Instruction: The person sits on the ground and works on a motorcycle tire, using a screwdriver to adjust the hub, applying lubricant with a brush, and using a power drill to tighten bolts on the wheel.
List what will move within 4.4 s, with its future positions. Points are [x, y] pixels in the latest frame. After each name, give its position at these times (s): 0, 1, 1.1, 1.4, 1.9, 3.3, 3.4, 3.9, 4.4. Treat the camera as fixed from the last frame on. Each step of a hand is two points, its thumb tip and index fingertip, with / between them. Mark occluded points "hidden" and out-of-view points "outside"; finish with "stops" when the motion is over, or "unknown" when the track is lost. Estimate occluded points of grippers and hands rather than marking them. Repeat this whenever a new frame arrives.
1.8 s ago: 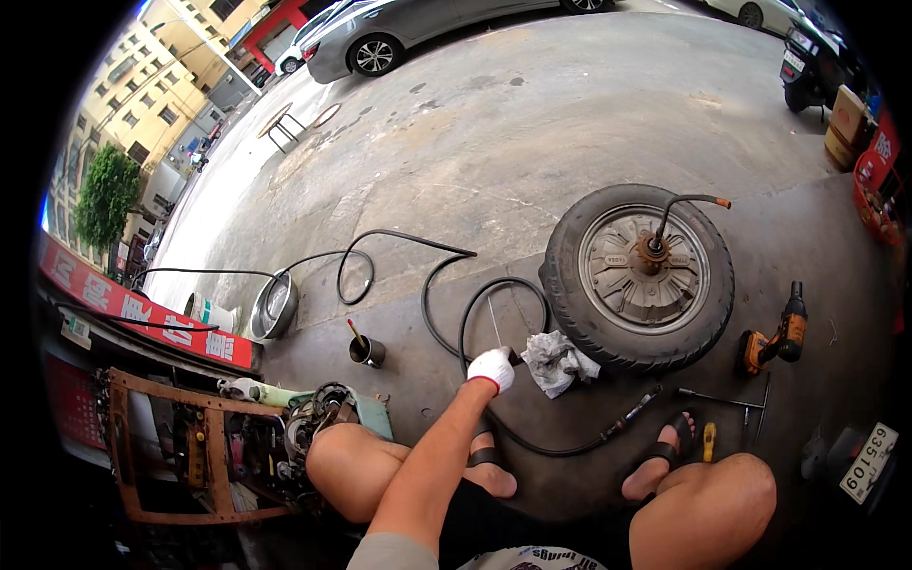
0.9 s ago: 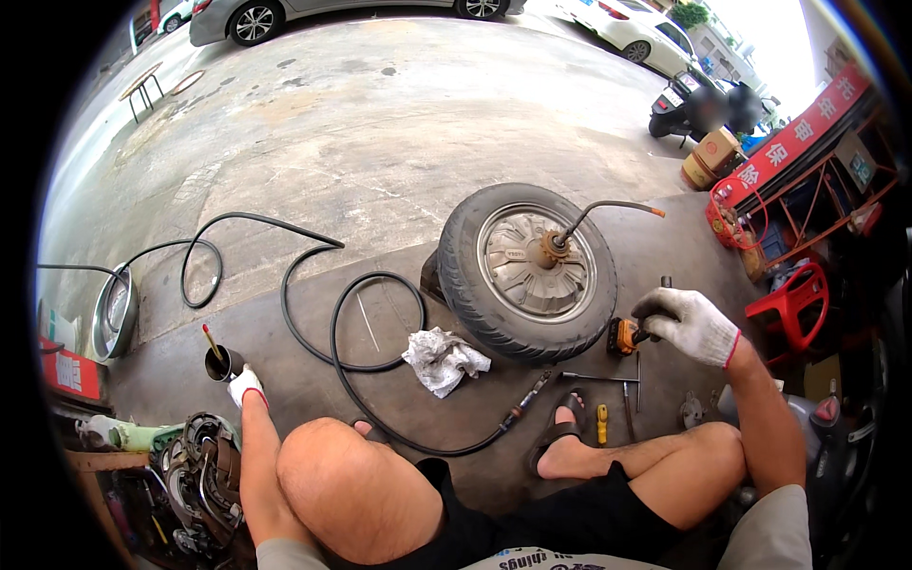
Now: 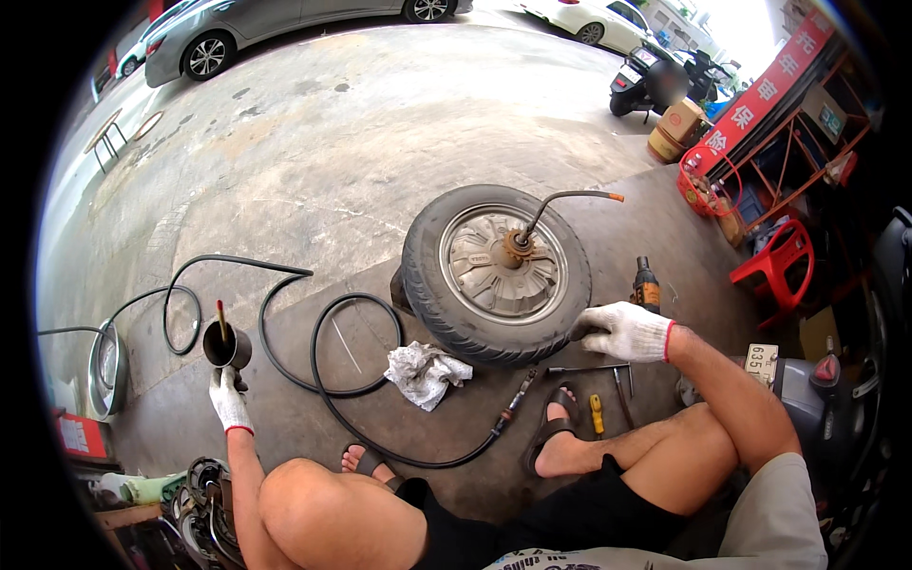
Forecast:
metal cup: [227, 345] [487, 317] [489, 318] [498, 327] [495, 337] [482, 319] [485, 314] [493, 314] [478, 315]
yellow-handled paintbrush: [224, 325] [544, 306] [542, 307] [527, 321] [533, 338] [541, 304] [546, 289] [543, 295] [556, 287]
left hand: [230, 364]/[236, 368] [452, 331]/[442, 328] [453, 332]/[445, 326] [461, 336]/[448, 334] [462, 343]/[445, 340] [450, 330]/[438, 324] [450, 324]/[438, 320] [454, 325]/[442, 322] [447, 325]/[436, 327]
right hand: [588, 343]/[577, 334] [552, 307]/[552, 291] [552, 309]/[550, 294] [542, 312]/[527, 300] [551, 307]/[548, 330] [570, 292]/[561, 284] [576, 280]/[568, 266] [560, 291]/[552, 279] [592, 272]/[581, 268]

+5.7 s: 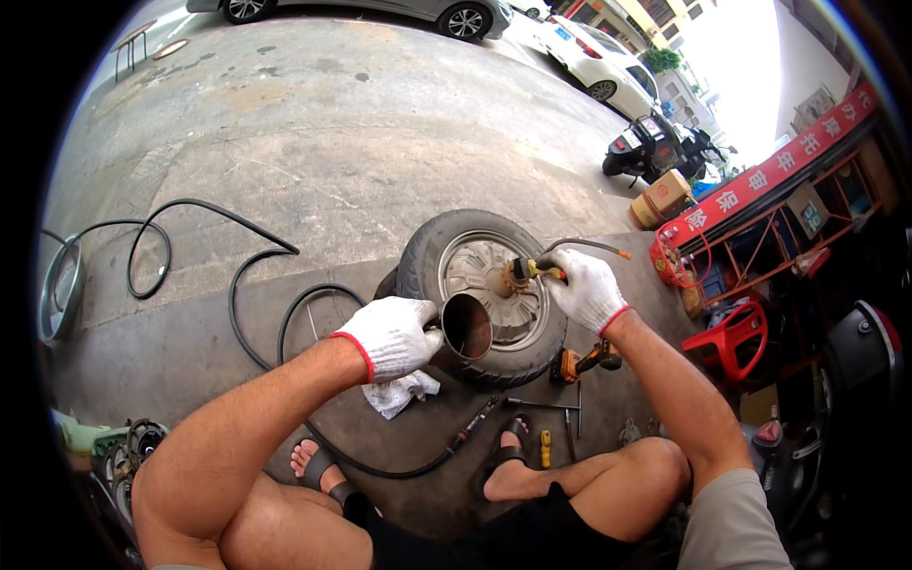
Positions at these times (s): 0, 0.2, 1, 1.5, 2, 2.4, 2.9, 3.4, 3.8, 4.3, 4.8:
metal cup: [465, 328] [461, 327] [492, 326] [507, 322] [495, 298] [483, 283] [492, 275] [511, 279] [518, 288] [498, 291] [472, 304]
yellow-handled paintbrush: [536, 268] [540, 276] [563, 278] [577, 269] [573, 247] [551, 224] [560, 236] [585, 264] [586, 269] [573, 276] [561, 257]
left hand: [437, 332]/[425, 329] [436, 333]/[423, 328] [434, 334]/[417, 330] [430, 332]/[417, 330] [428, 334]/[412, 332] [426, 340]/[411, 341] [433, 337]/[418, 336] [429, 328]/[414, 324] stops
right hand: [547, 278]/[547, 265] [564, 291]/[560, 280] [573, 295]/[564, 286] [580, 280]/[579, 270] [584, 251]/[579, 243] [564, 227]/[558, 223] [576, 238]/[571, 236] [600, 271]/[596, 268] [599, 279]/[595, 275] [589, 285]/[585, 280] [572, 281]/[565, 270]

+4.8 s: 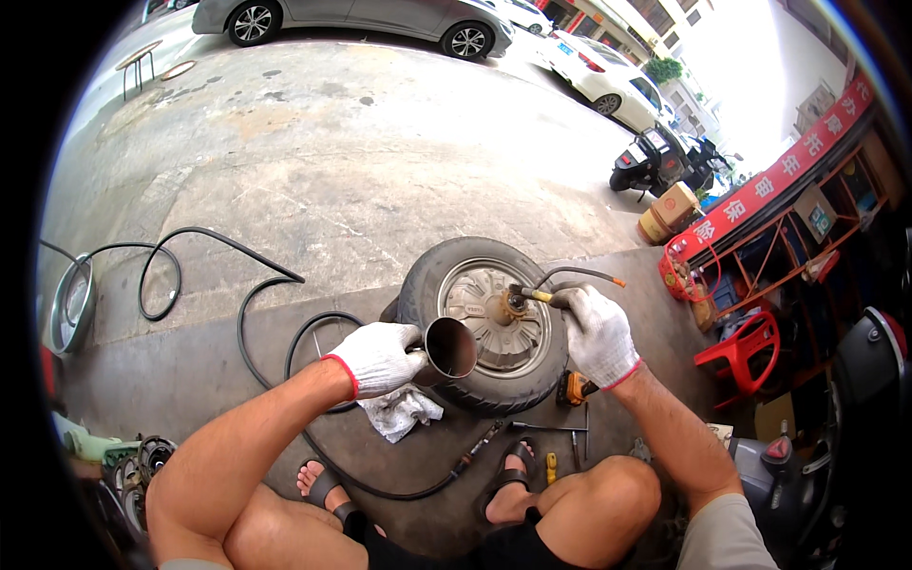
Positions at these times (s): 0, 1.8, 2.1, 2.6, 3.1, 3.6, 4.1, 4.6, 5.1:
metal cup: [447, 349] [165, 398] stops
yellow-handled paintbrush: [542, 296] [152, 380] [151, 389] stops
black air hose: [241, 319] [241, 319] [241, 319] [241, 319] [241, 319] [241, 319] [241, 319] [241, 319] [266, 302]
left hand: [424, 353]/[412, 353] [175, 389]/[178, 394] [200, 388]/[200, 394] [221, 391]/[214, 393] [215, 396]/[206, 394] unknown
right hand: [568, 311]/[560, 300] [567, 387]/[552, 367] [587, 394]/[573, 376] [605, 385]/[591, 368] [591, 380]/[578, 363] [540, 443]/[518, 436] [523, 422]/[505, 408] [584, 405]/[574, 391] [487, 438]/[492, 424]

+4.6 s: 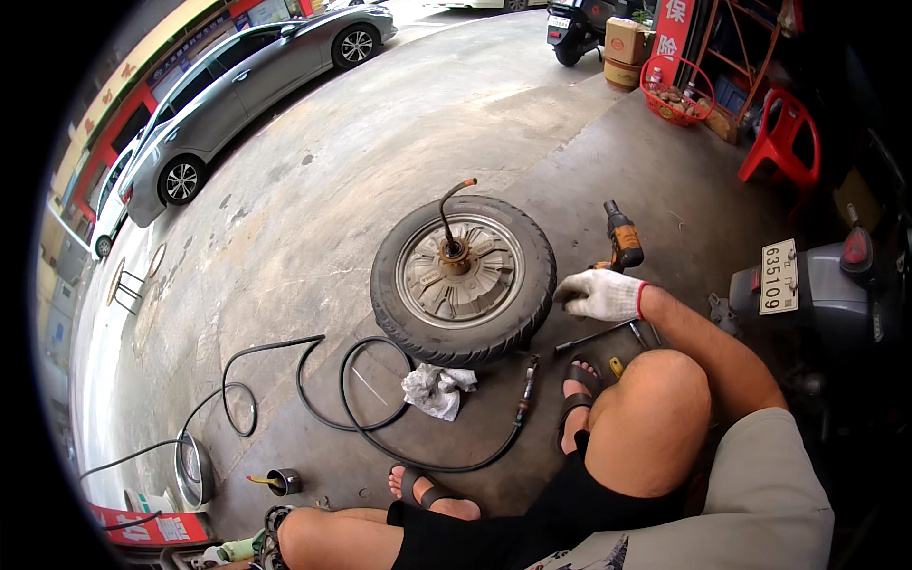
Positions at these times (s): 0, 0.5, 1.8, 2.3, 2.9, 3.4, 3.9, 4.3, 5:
black air hose: [299, 378] [293, 375] [297, 380] [304, 381] [281, 362] [297, 401] stops
metal tire inflator nozzle: [529, 380] [529, 380] [545, 382] [572, 366] [658, 449] hidden hidden hidden hidden
left hand: [168, 546]/[161, 542] [499, 426]/[488, 419] [535, 404]/[527, 407] [505, 417]/[498, 424] [390, 425]/[383, 418] [367, 407]/[361, 401] [424, 467]/[420, 451] [404, 442]/[410, 427] [472, 485]/[477, 485]
right hand: [571, 307]/[558, 296] [535, 375]/[538, 359] [545, 372]/[547, 362] [577, 354]/[578, 348] [665, 417]/[669, 414] [643, 388]/[642, 380] [490, 356]/[466, 337] [477, 371]/[449, 365] [475, 473]/[482, 462]

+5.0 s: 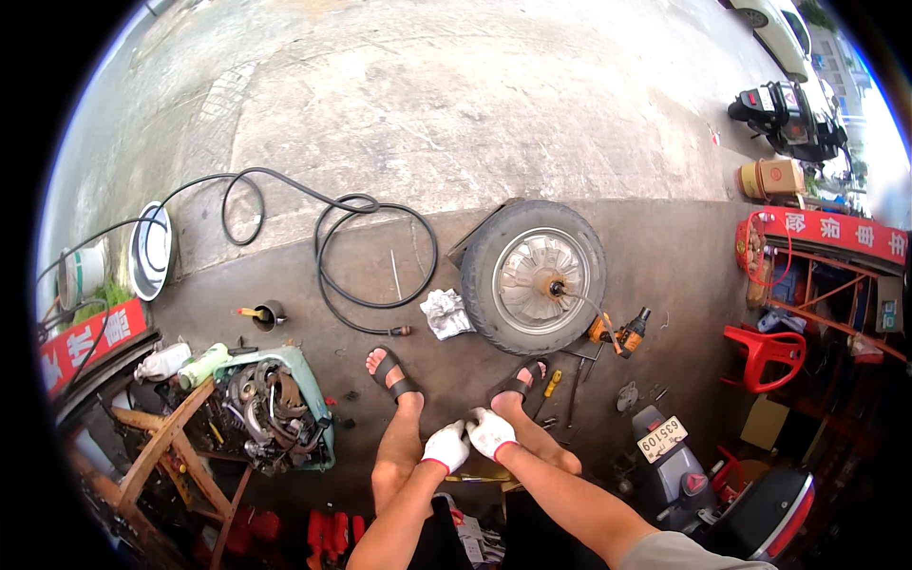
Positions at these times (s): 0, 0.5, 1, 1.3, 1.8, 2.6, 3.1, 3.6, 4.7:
left hand: [468, 432]/[464, 427] [355, 494]/[355, 485] outside outside outside outside outside outside outside
right hand: [470, 422]/[472, 411] [579, 422]/[584, 431] [483, 343]/[482, 346] [463, 362]/[463, 364] [376, 420]/[381, 419] outside outside outside/[270, 569] outside

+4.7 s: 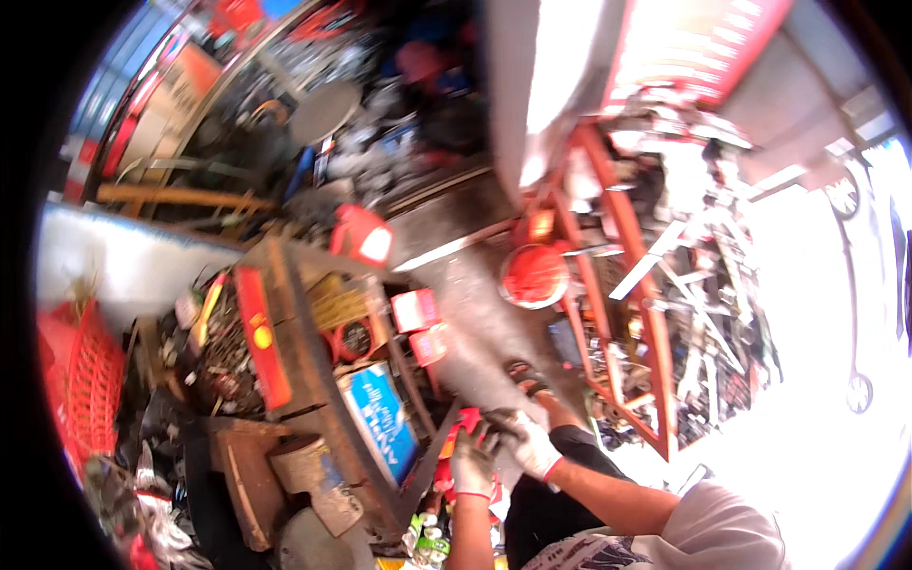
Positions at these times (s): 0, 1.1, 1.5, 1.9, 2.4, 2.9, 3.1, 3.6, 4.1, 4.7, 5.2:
thin metal rod tool with block end: hidden hidden hidden hidden hidden [685, 534] [687, 520] [696, 515] [701, 530] [707, 541] [687, 534]
left hand: [464, 433]/[470, 421] [624, 512]/[623, 506] [695, 516]/[699, 501] [735, 515]/[736, 506] [723, 514]/[721, 507] [635, 514]/[631, 506] [604, 509]/[607, 502] [617, 499]/[615, 495] [663, 527]/[662, 523] [715, 487]/[725, 481] [714, 486]/[723, 482]
right hand: [504, 434]/[488, 416] [633, 535]/[633, 528] [682, 532]/[679, 527] [685, 557]/[680, 555] outside [684, 541]/[681, 540] [686, 531]/[684, 530] [692, 527]/[693, 526] [696, 535]/[698, 533] [706, 532]/[707, 531] [694, 526]/[695, 524]

